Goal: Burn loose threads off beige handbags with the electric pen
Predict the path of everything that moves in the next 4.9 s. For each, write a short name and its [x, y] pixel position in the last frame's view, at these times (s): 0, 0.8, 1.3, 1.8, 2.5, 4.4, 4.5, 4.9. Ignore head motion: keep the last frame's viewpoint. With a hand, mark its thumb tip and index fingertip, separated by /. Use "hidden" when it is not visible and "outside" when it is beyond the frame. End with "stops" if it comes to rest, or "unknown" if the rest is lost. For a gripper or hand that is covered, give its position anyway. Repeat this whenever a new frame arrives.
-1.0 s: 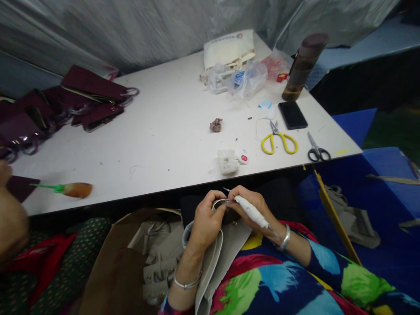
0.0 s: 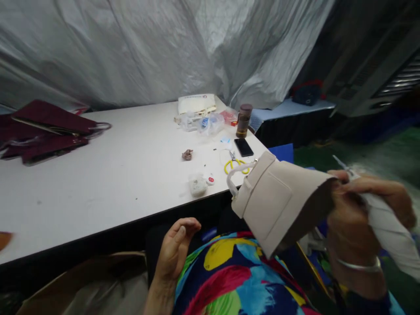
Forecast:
white electric pen: [266, 226] [305, 214] [282, 213] [258, 238] [269, 231] hidden [265, 202] [229, 225]
crumpled brownish rag: [188, 155] [188, 155] [188, 155] [188, 155] [188, 155] [169, 166] [164, 180] [177, 224]
left hand: [185, 227]/[192, 223] [193, 226]/[196, 225] [196, 230]/[199, 231] [197, 231]/[201, 232] [195, 231]/[200, 233] [165, 167]/[166, 170] [162, 180]/[162, 185] [173, 223]/[171, 229]

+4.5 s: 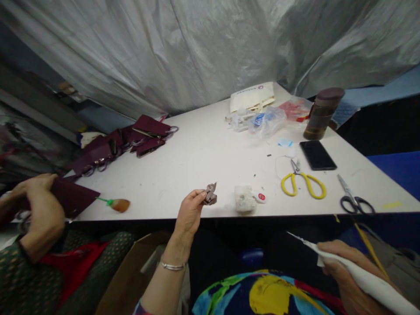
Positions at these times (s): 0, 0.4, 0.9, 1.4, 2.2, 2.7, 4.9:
white electric pen: [367, 278] [288, 309] [273, 291] [266, 304] [266, 300] [275, 290] [293, 246]
crumpled brownish rag: [210, 194] [216, 258] [224, 255] [221, 259] [225, 262] [228, 265] hidden
left hand: [208, 192]/[208, 196] [214, 249]/[213, 251] [222, 255]/[225, 254] [222, 268]/[222, 252] [226, 266]/[230, 246] [222, 268]/[232, 248] unknown
right hand: [325, 257]/[321, 250] [252, 285]/[249, 276] [245, 270]/[240, 263] [241, 273]/[235, 267] [241, 275]/[235, 270] [244, 273]/[241, 267] [258, 254]/[271, 263]

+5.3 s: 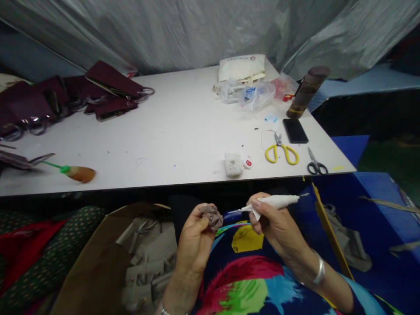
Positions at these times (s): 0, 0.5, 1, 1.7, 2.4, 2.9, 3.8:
white electric pen: [274, 202] [274, 233] [262, 256] [281, 252] [284, 201] [324, 203] [295, 193]
crumpled brownish rag: [212, 217] [228, 217] [226, 229] [211, 214] [218, 202] [242, 134] [190, 170]
left hand: [215, 216]/[209, 209] [227, 216]/[226, 205] [228, 226]/[227, 219] [210, 211]/[209, 207] [218, 196]/[214, 193] [242, 136]/[241, 129] [171, 142]/[169, 142]
right hand: [253, 199]/[251, 206] [242, 224]/[239, 220] [240, 239]/[229, 236] [257, 234]/[242, 238] [267, 197]/[259, 197] [304, 193]/[295, 190] [275, 188]/[269, 191]

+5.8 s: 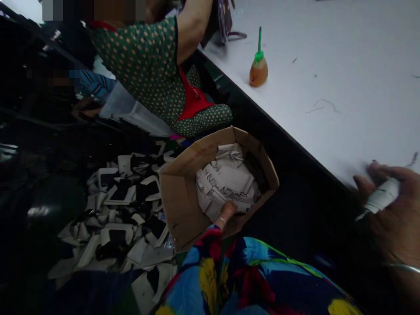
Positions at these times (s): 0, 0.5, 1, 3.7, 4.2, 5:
white electric pen: [383, 196] [376, 195] [370, 195] hidden hidden hidden
beige handbag: hidden hidden [220, 203] hidden hidden outside

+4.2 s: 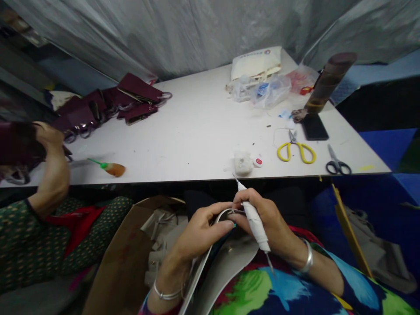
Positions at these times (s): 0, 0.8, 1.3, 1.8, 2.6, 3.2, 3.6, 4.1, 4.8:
white electric pen: [253, 220] [274, 195] [275, 175] [269, 172] [271, 170] [265, 174] [262, 173] [280, 169] [266, 173]
beige handbag: [220, 262] [231, 227] [235, 216] [237, 215] [233, 219] [234, 222] [234, 221] [233, 216] [230, 214]
left hand: [233, 224]/[238, 207] [233, 198]/[232, 203] [242, 188]/[240, 194] [244, 190]/[243, 195] [242, 191]/[240, 195] [244, 194]/[243, 198] [247, 195]/[243, 200] [242, 192]/[238, 196] [235, 186]/[231, 192]
right hand: [233, 215]/[235, 207] [253, 185]/[250, 177] [256, 168]/[257, 167] [252, 168]/[252, 166] [251, 167]/[252, 166] [249, 178]/[250, 184] [246, 178]/[250, 185] [259, 166]/[258, 171] [249, 167]/[248, 167]

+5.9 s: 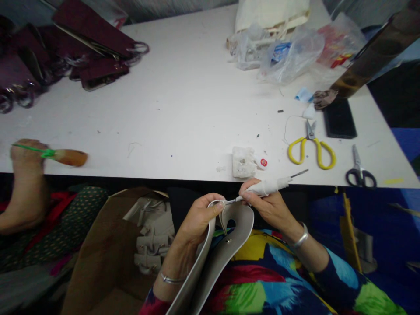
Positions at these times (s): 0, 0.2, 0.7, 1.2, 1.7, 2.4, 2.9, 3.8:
white electric pen: [266, 187] [263, 186] [264, 191] [283, 238] [299, 249] [215, 257] [192, 232] [197, 253]
beige handbag: [221, 245] [222, 246] [224, 249] [222, 262] [168, 291] [134, 257] [138, 250] [132, 261]
left hand: [229, 205]/[223, 204] [229, 204]/[224, 205] [231, 205]/[227, 206] [231, 211]/[228, 212] [161, 210]/[159, 205] [67, 256]/[62, 253] [74, 262]/[76, 255] [75, 275]/[73, 271]
right hand: [242, 191]/[242, 196] [240, 192]/[239, 196] [239, 197]/[238, 200] [255, 222]/[243, 211] [262, 218]/[256, 212] [199, 251]/[189, 245] [198, 226]/[179, 232] [186, 251]/[178, 249]

